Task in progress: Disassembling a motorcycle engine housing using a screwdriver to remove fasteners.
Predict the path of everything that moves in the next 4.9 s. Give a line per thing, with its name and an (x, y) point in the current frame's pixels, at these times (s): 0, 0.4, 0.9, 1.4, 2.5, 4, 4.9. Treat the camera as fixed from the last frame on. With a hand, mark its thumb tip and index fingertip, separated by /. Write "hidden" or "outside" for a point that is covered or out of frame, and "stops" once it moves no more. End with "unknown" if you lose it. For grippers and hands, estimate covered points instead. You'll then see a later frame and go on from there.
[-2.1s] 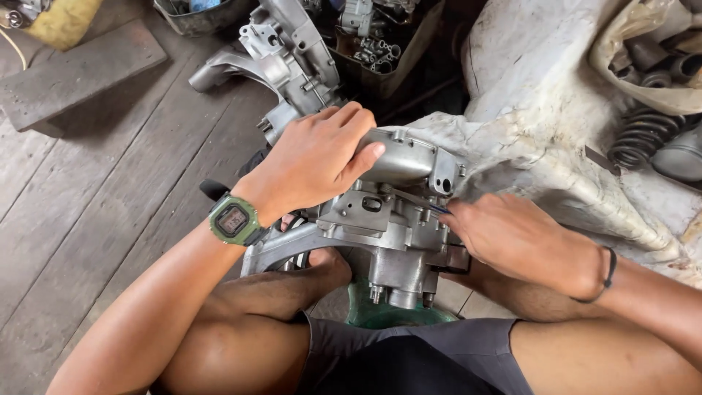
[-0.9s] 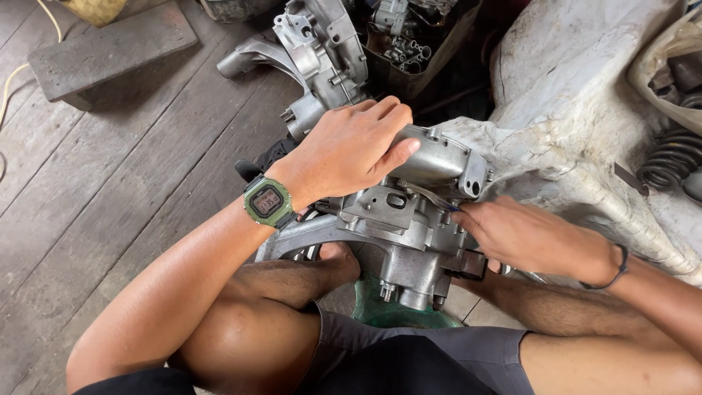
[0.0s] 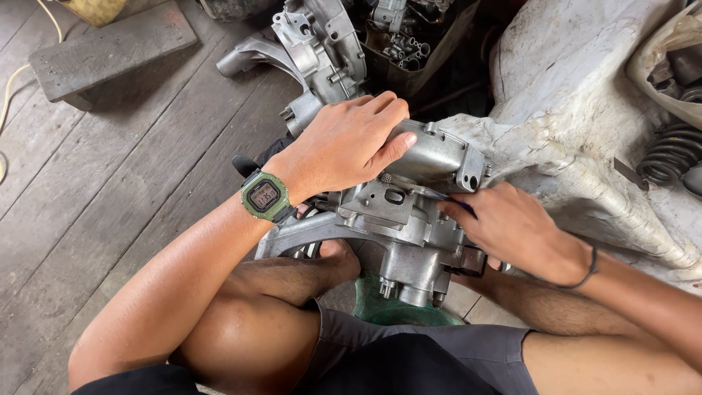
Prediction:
thin metal screwdriver with dark blue handle: (443, 197) (474, 214) hidden hidden hidden hidden hidden
right hand: (439, 204)/(456, 230) (488, 229)/(505, 252) (459, 243)/(434, 201) (441, 238)/(417, 212) (441, 250)/(388, 199) (413, 246)/(381, 186) (431, 248)/(393, 188)

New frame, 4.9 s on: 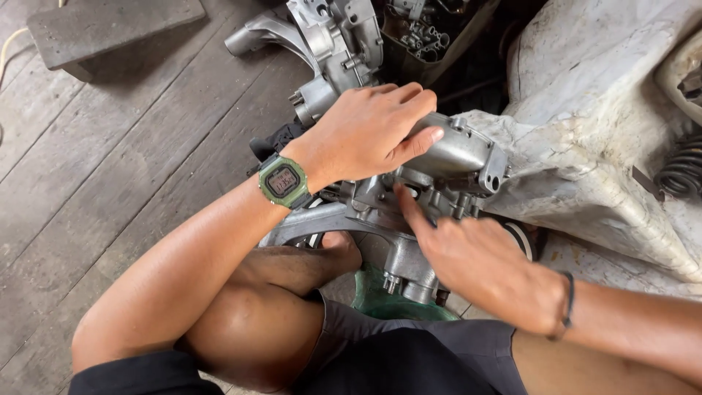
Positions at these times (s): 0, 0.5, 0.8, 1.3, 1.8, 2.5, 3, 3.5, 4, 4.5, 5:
right hand: (448, 238)/(413, 177) (469, 264)/(422, 199) (457, 262)/(409, 203) (450, 260)/(397, 201) (485, 260)/(428, 210) (482, 239)/(430, 203) (470, 245)/(425, 205) (471, 239)/(428, 203) (458, 235)/(412, 194) (441, 223)/(400, 183) (443, 222)/(404, 170)

